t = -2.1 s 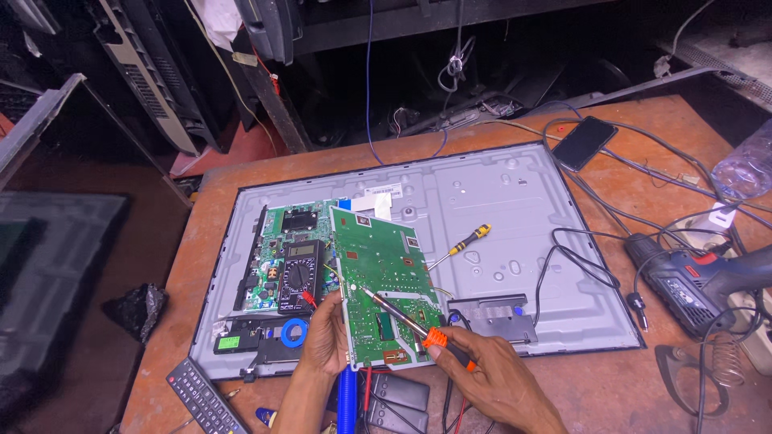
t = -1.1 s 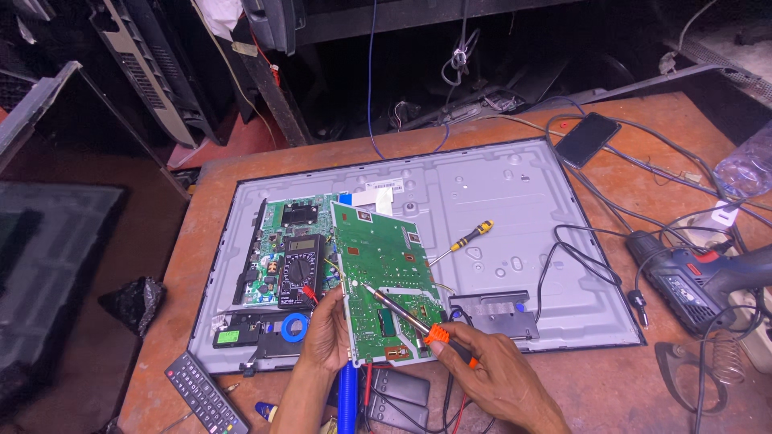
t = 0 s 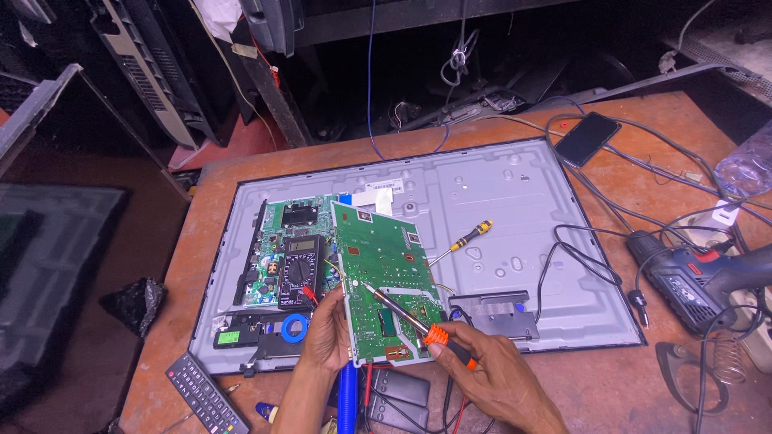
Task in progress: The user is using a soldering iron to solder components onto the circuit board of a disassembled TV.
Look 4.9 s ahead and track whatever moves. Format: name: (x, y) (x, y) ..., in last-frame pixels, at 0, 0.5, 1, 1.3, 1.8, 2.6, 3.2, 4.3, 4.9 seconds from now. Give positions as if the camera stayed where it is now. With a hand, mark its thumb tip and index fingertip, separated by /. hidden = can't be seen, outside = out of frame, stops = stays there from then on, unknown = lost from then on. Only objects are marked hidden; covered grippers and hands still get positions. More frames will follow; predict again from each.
right hand: (435, 347)/(431, 338) (435, 347)/(433, 336) (434, 351)/(435, 338) (434, 353)/(435, 338) (418, 370)/(432, 341) (426, 367)/(437, 331) (424, 369)/(435, 333) stops

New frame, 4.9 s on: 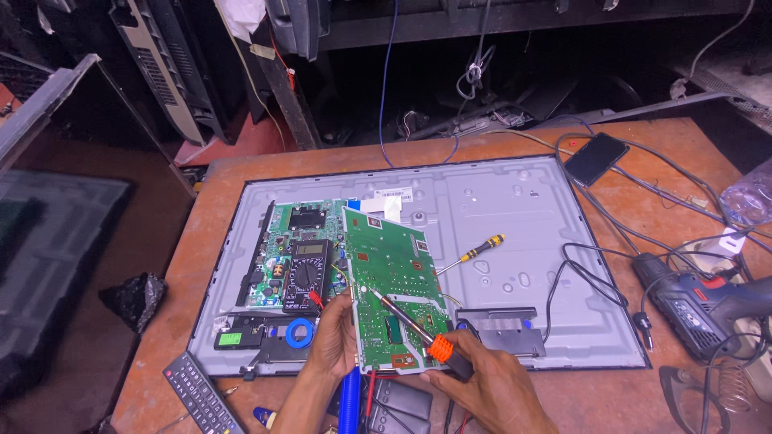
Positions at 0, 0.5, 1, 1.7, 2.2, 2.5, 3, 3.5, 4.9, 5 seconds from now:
green circuit board: (394, 289) (394, 291) (393, 291) (394, 293) (395, 289) (401, 289) (432, 280) (445, 282) (398, 292) (381, 295)
orange and black soldering iron: (437, 345) (437, 344) (437, 345) (437, 346) (437, 342) (447, 337) (473, 305) (495, 306) (439, 319) (425, 329)
left hand: (358, 296)/(366, 290) (355, 297)/(366, 286) (356, 295)/(369, 289) (359, 296)/(371, 290) (357, 299)/(367, 280) (366, 299)/(369, 280) (425, 304)/(406, 268) (431, 306)/(423, 278) (382, 302)/(381, 282) (369, 307)/(370, 293)
right hand: (428, 376)/(443, 343) (436, 362)/(436, 349) (436, 363)/(435, 348) (436, 364)/(435, 348) (434, 358)/(433, 347) (444, 354)/(441, 341) (461, 339)/(463, 306) (467, 330)/(480, 305) (415, 351)/(431, 321) (406, 358)/(416, 330)

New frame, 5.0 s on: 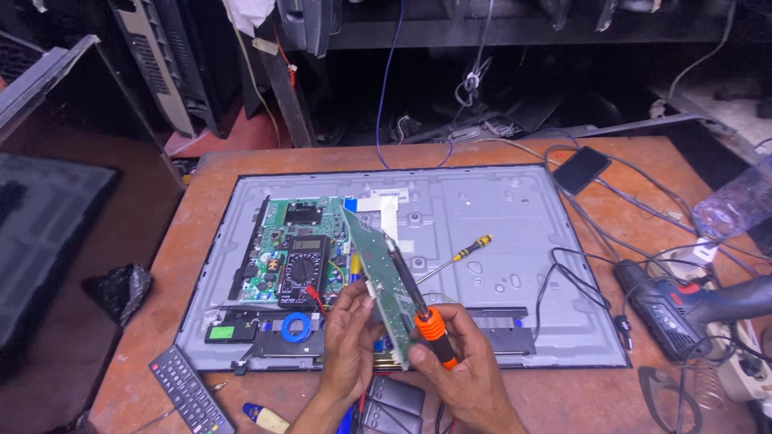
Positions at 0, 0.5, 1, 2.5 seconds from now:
green circuit board: (384, 287) (368, 299) stops
orange and black soldering iron: (428, 321) (413, 344) (420, 346) (421, 344)
left hand: (370, 300)/(371, 286) (327, 311)/(346, 302) (332, 309)/(349, 303) (336, 306)/(352, 300)
right hand: (411, 347)/(418, 321) (413, 355)/(416, 352) stops

